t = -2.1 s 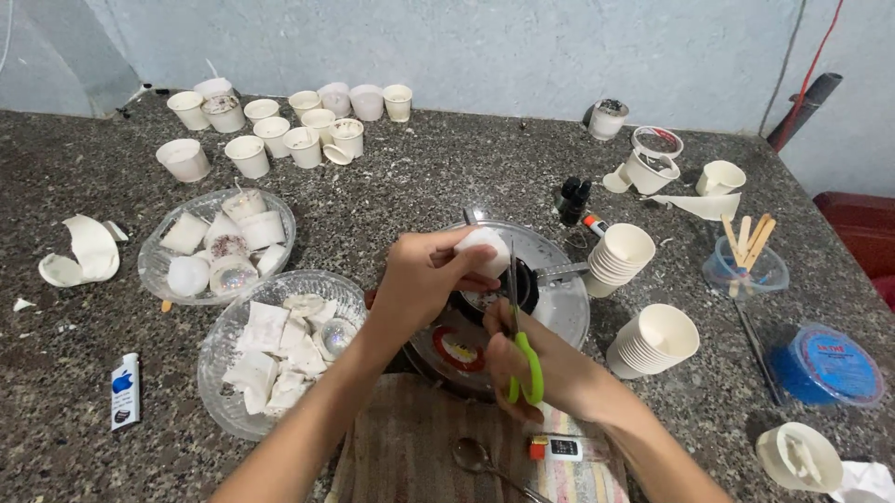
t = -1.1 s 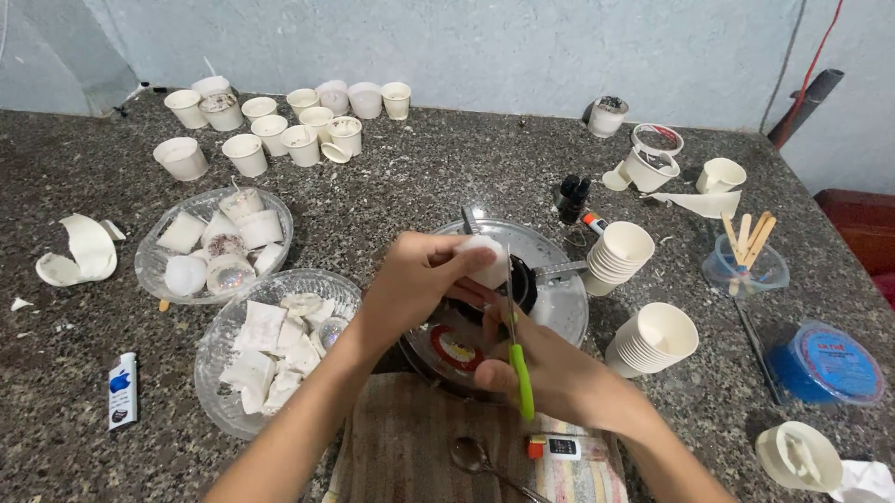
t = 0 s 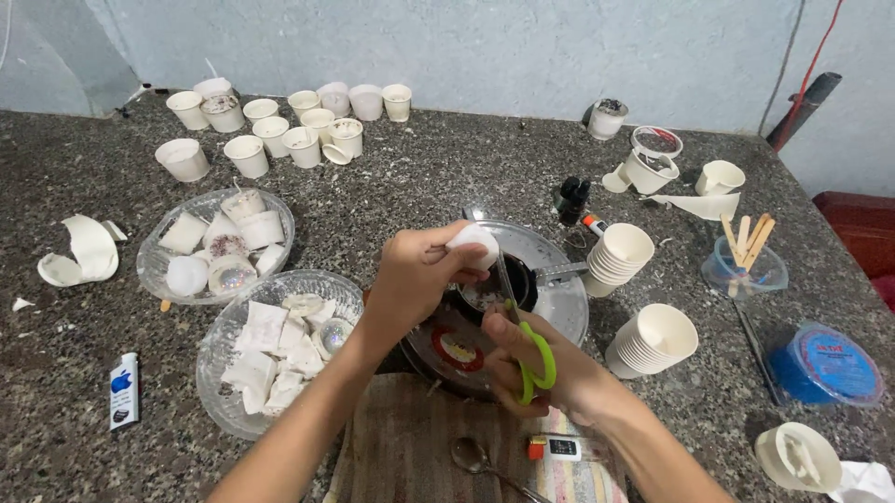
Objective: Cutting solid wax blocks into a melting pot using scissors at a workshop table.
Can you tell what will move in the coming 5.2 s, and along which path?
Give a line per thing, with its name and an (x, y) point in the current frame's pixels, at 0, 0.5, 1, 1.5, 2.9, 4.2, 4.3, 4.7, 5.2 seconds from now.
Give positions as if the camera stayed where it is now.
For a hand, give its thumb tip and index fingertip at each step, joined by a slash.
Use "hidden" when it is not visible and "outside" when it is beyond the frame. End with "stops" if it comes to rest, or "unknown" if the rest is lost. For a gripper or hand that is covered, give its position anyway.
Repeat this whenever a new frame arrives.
left hand: (484, 246)/(489, 249) (488, 248)/(474, 277) (486, 253)/(485, 280) (486, 247)/(494, 260) (489, 247)/(498, 248) (488, 244)/(494, 260) (489, 246)/(495, 254) stops
right hand: (486, 316)/(496, 343) (489, 360)/(463, 324) (487, 344)/(505, 357) (493, 348)/(495, 351) (492, 317)/(489, 330) (482, 315)/(486, 344) (487, 309)/(490, 344) (508, 292)/(497, 332) (496, 322)/(490, 353)

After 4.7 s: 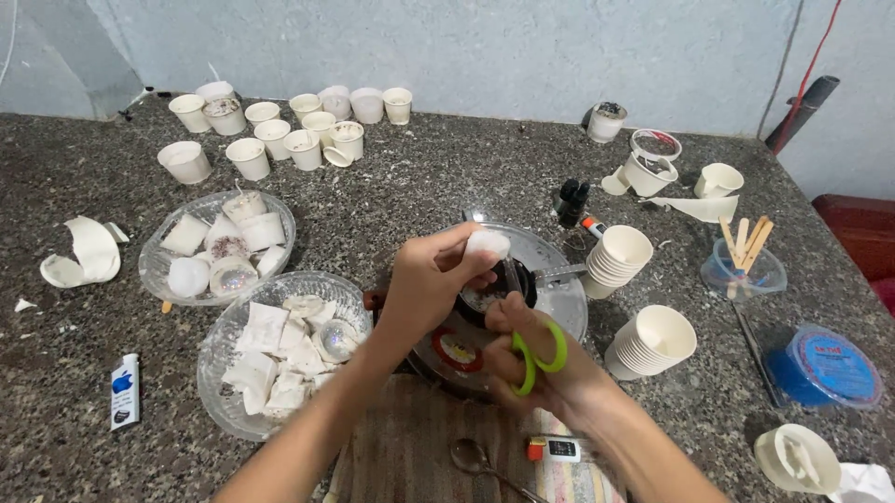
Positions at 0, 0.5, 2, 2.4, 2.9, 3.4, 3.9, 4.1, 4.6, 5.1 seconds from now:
left hand: (493, 254)/(493, 245) (497, 248)/(494, 252) (501, 257)/(480, 273) (497, 254)/(480, 270) (498, 258)/(490, 266) (494, 256)/(478, 269) (494, 252)/(472, 275) (498, 254)/(483, 278) (498, 258)/(493, 269) (494, 255)/(479, 279)
right hand: (509, 293)/(498, 333) (496, 323)/(491, 354) (497, 304)/(497, 368) (503, 308)/(490, 343) (488, 316)/(490, 345) (493, 306)/(506, 348) (499, 303)/(497, 343) (493, 316)/(485, 337) (487, 313)/(494, 345) (486, 321)/(486, 345)

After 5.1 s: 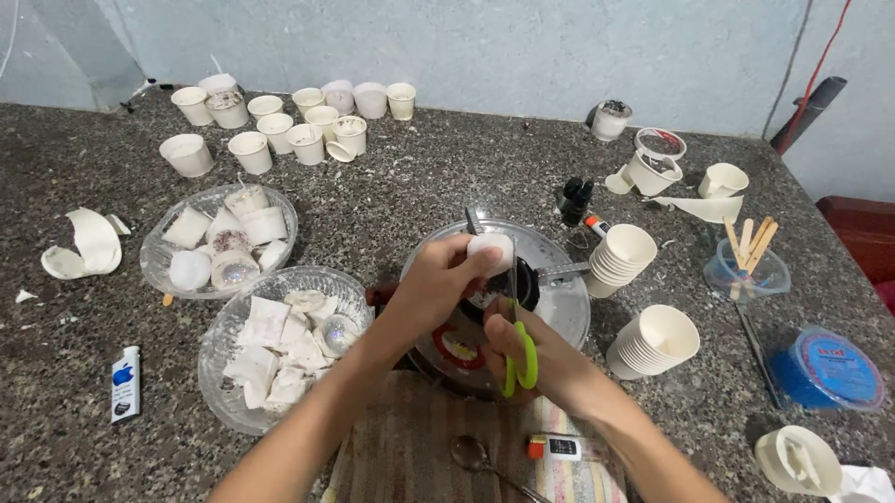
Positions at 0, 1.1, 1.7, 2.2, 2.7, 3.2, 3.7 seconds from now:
left hand: (498, 251)/(482, 275) (490, 249)/(481, 269) (494, 248)/(466, 279) (491, 249)/(474, 274) (486, 243)/(483, 262) (485, 242)/(473, 262) (495, 254)/(465, 280)
right hand: (490, 318)/(489, 342) (483, 323)/(493, 349) (490, 333)/(495, 354) (484, 320)/(505, 365) (484, 316)/(498, 348) (490, 315)/(493, 338) (493, 324)/(507, 350)

